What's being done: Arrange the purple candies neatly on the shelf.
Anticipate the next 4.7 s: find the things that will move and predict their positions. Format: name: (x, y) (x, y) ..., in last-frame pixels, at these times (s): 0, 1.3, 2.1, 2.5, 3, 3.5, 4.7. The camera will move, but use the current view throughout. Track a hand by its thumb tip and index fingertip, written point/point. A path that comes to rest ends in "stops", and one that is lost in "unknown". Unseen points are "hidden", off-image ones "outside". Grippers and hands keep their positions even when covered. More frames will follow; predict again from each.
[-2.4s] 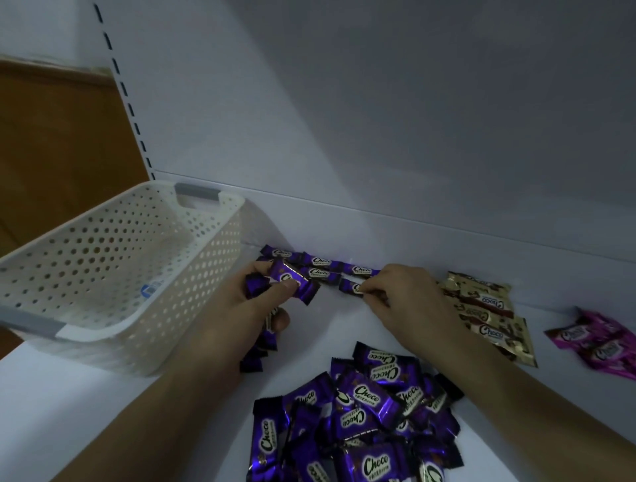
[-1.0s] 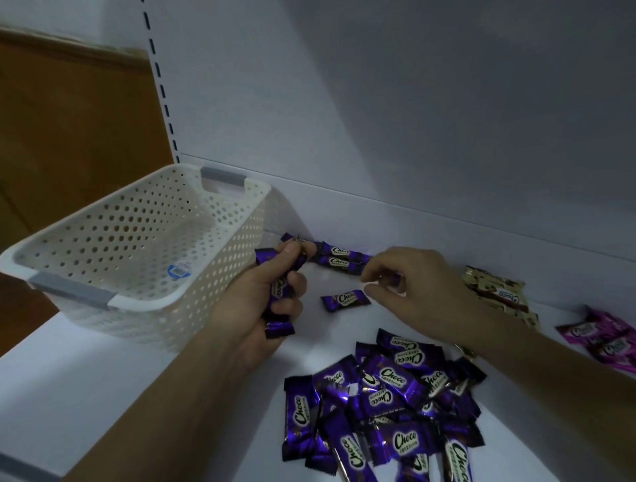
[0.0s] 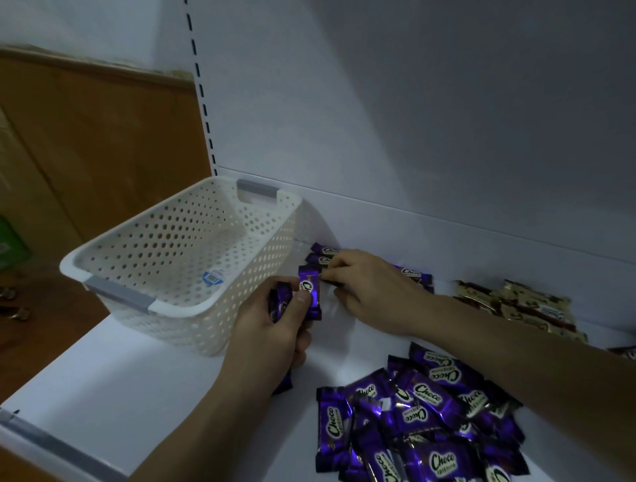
purple Choco candy: (309, 291) (373, 308) (371, 298) (373, 312) (363, 292) (364, 286) (374, 286)
purple Choco candy: hidden (309, 294) (311, 300) (314, 296) (315, 293) (316, 292) (423, 314)
handful of purple candies: (282, 328) (289, 340) (296, 342) (297, 344) (295, 343) (296, 343) (315, 318)
left hand: (304, 291)/(307, 297) (316, 298)/(327, 293) (315, 315)/(332, 301) (323, 306)/(331, 300) (321, 300)/(326, 301) (323, 299)/(331, 299) (342, 289)/(348, 280)
right hand: (338, 287)/(318, 271) (401, 313)/(374, 309) (389, 301)/(369, 295) (373, 323)/(373, 313) (371, 300)/(367, 296) (370, 292)/(367, 288) (416, 302)/(413, 283)

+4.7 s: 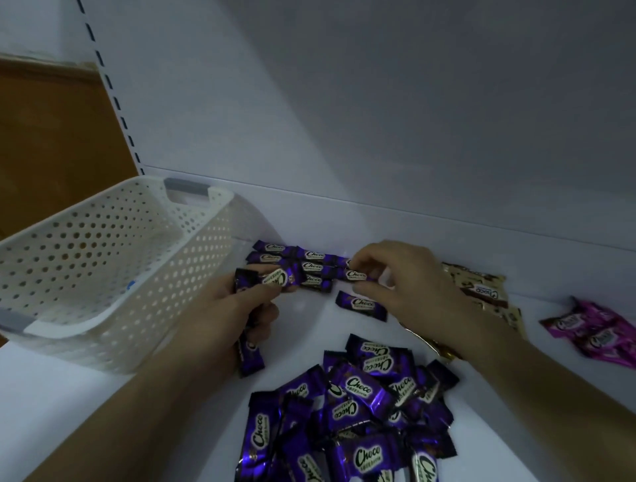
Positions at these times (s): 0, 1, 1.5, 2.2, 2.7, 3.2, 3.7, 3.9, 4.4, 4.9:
purple Choco candy: (362, 305) (354, 290) hidden hidden hidden hidden hidden hidden hidden hidden
purple Choco candy: (278, 278) (298, 282) (327, 302) (279, 316) (256, 291) (253, 283) stops
purple Choco candy: hidden hidden hidden (243, 359) (236, 347) (236, 351) (235, 336) (278, 324) (305, 314) (306, 295)
purple Choco candy: hidden hidden hidden hidden hidden hidden (169, 357) (170, 351) (182, 350) (217, 354)
handful of purple candies: (248, 320) (245, 321) (236, 297) (219, 370) hidden hidden hidden hidden hidden hidden
left hand: (276, 287)/(283, 277) (291, 290)/(287, 281) (245, 328)/(273, 289) (237, 370)/(240, 342) (241, 355)/(219, 351) (214, 366)/(219, 351) (210, 345)/(188, 349) (197, 353)/(199, 347) (187, 367)/(214, 317) (226, 370)/(219, 320)
right hand: (354, 294)/(350, 275) (350, 281)/(344, 270) (332, 290)/(308, 276) (275, 326)/(278, 314) (253, 293)/(248, 287) (250, 283)/(247, 280) (224, 343)/(226, 323) (277, 330)/(277, 314) (304, 321)/(295, 314) (304, 303)/(295, 298)

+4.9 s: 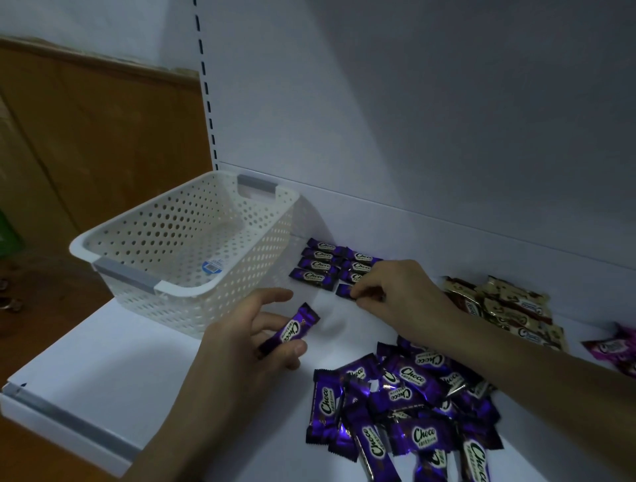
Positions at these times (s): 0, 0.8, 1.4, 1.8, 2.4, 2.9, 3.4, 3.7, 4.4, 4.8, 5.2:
purple Choco candy: (289, 331) (370, 304) (393, 307) (400, 310) (403, 315) (396, 311) (398, 305) (405, 306) stops
handful of purple candies: hidden hidden (362, 404) (362, 404) (362, 404) (362, 404) (362, 404) (362, 404) (401, 385) (370, 343) (350, 337)
left hand: (295, 346)/(294, 301) (308, 334)/(321, 325) (340, 328)/(348, 327) (337, 326)/(348, 328) (330, 326)/(345, 328) (333, 325)/(346, 328) (338, 317)/(348, 321) (439, 442)/(392, 329) (424, 385)/(412, 368) (388, 310)/(384, 327) (360, 301)/(367, 319)
right hand: (357, 298)/(348, 293) (374, 289)/(368, 276) (397, 307)/(400, 298) (410, 322)/(412, 315) (414, 304)/(404, 302) (408, 317)/(403, 311) (409, 303)/(405, 299) (438, 309)/(431, 312) (477, 323)/(466, 330) (457, 342)/(440, 332) (399, 392)/(414, 358)

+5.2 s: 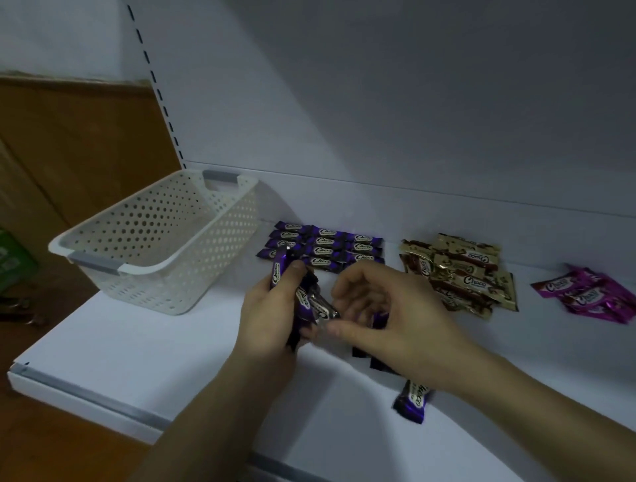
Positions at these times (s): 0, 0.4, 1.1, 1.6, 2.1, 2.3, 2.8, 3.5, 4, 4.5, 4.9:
handful of purple candies: (299, 298) (270, 309) (234, 309) (210, 314) (205, 313) (206, 312) (210, 312) (239, 313) (241, 306) (245, 308) (242, 311)
purple Choco candy: hidden (329, 258) (310, 261) (291, 289) (269, 271) stops
purple Choco candy: hidden hidden (253, 294) (225, 292) (219, 290) (219, 290) (228, 291) (266, 294) (301, 278) (308, 293) (307, 282)
purple Choco candy: (416, 397) (416, 397) (416, 397) (416, 397) (416, 397) (416, 397) (416, 397) (435, 413) (440, 419) stops
left hand: (304, 266)/(313, 281) (273, 264)/(296, 280) (250, 287)/(255, 281) (212, 283)/(223, 277) (209, 281)/(222, 277) (211, 282)/(222, 276) (218, 282)/(224, 280) (259, 284)/(264, 284) (260, 285)/(259, 278) (251, 274)/(263, 288) (238, 272)/(260, 285)
right hand: (324, 331)/(336, 302) (340, 268)/(336, 253) (298, 278)/(293, 260) (293, 298)/(290, 293) (274, 274)/(269, 277) (274, 273)/(271, 277) (307, 276)/(303, 272) (333, 323)/(332, 302) (318, 282)/(312, 273) (321, 293)/(310, 288) (321, 312)/(311, 297)

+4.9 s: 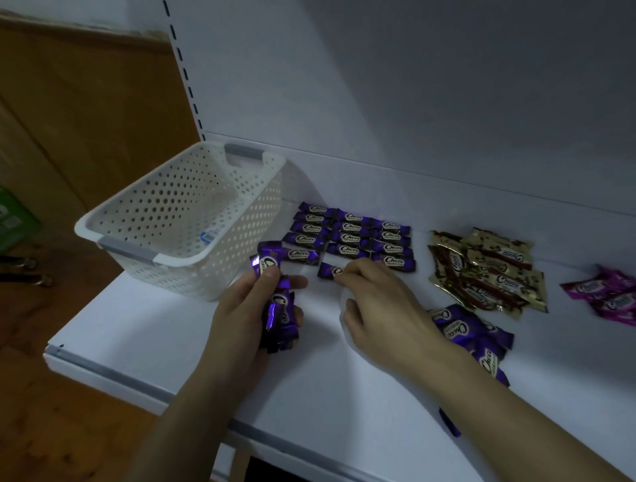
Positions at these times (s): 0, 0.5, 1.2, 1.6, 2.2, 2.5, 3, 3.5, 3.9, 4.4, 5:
handful of purple candies: (277, 302) (278, 284) (286, 279) (315, 291) (324, 293) (320, 293) (320, 298) (328, 307) (341, 322) (308, 330) (265, 327)
purple Choco candy: (339, 273) (342, 263) stops
purple Choco candy: hidden hidden hidden (311, 258) (405, 285) (391, 297) (403, 271) (392, 273) hidden hidden hidden
purple Choco candy: hidden hidden hidden hidden hidden hidden hidden (338, 272) (348, 280) (319, 276) (324, 300)
left hand: (276, 264)/(294, 276) (274, 251)/(296, 260) (290, 247)/(306, 258) (336, 251)/(339, 278) (338, 255)/(354, 268) (352, 275)/(349, 271) (338, 280)/(356, 277) (343, 282)/(362, 278) (351, 290)/(362, 289) (313, 293)/(328, 290) (277, 301)/(288, 285)
right hand: (353, 304)/(342, 287) (353, 303)/(343, 279) (390, 250)/(371, 232) (385, 236)/(373, 219) (420, 272)/(412, 258) (390, 267)/(374, 255) (395, 282)/(394, 276) (388, 270)/(382, 264) (357, 267)/(352, 258) (326, 257)/(321, 261) (338, 288)/(358, 297)

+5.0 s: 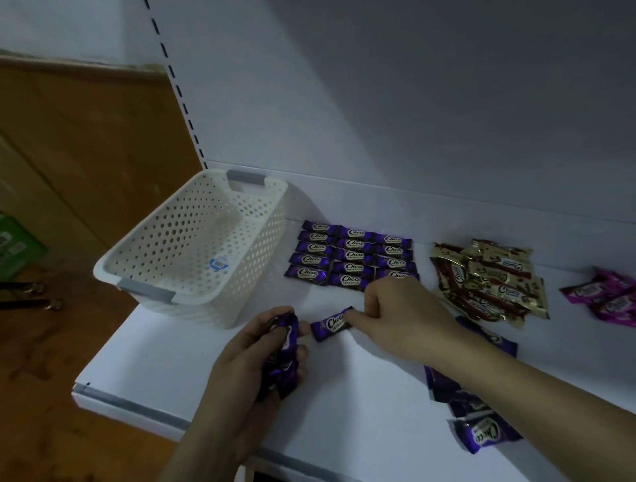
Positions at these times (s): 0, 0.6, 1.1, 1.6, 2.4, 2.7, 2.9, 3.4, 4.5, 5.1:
handful of purple candies: (281, 356) (268, 359) (266, 360) (297, 349) (289, 341) (290, 347) (289, 346) (287, 347) (286, 351) (298, 330)
purple Choco candy: (334, 323) (304, 295) (300, 287) stops
purple Choco candy: hidden (279, 321) (277, 320) (330, 302) (352, 315) (352, 311) (352, 321) (351, 328) (346, 294) (346, 294)
purple Choco candy: hidden hidden hidden hidden hidden (302, 327) (302, 326) (298, 324) (318, 322) (397, 295)
left hand: (290, 330)/(300, 313) (274, 325)/(293, 313) (270, 329)/(280, 321) (306, 308)/(309, 301) (300, 328)/(300, 296) (303, 330)/(306, 309) (302, 331)/(306, 310) (299, 328)/(304, 307) (314, 325)/(308, 317) (322, 318)/(305, 283)
right hand: (347, 310)/(367, 318) (319, 307)/(305, 298) (312, 297)/(301, 286) (350, 303)/(344, 289) (373, 325)/(361, 319) (359, 323)/(356, 319) (343, 324)/(358, 326) (365, 336)/(345, 334) (345, 319)/(331, 298) (404, 307)/(402, 282)

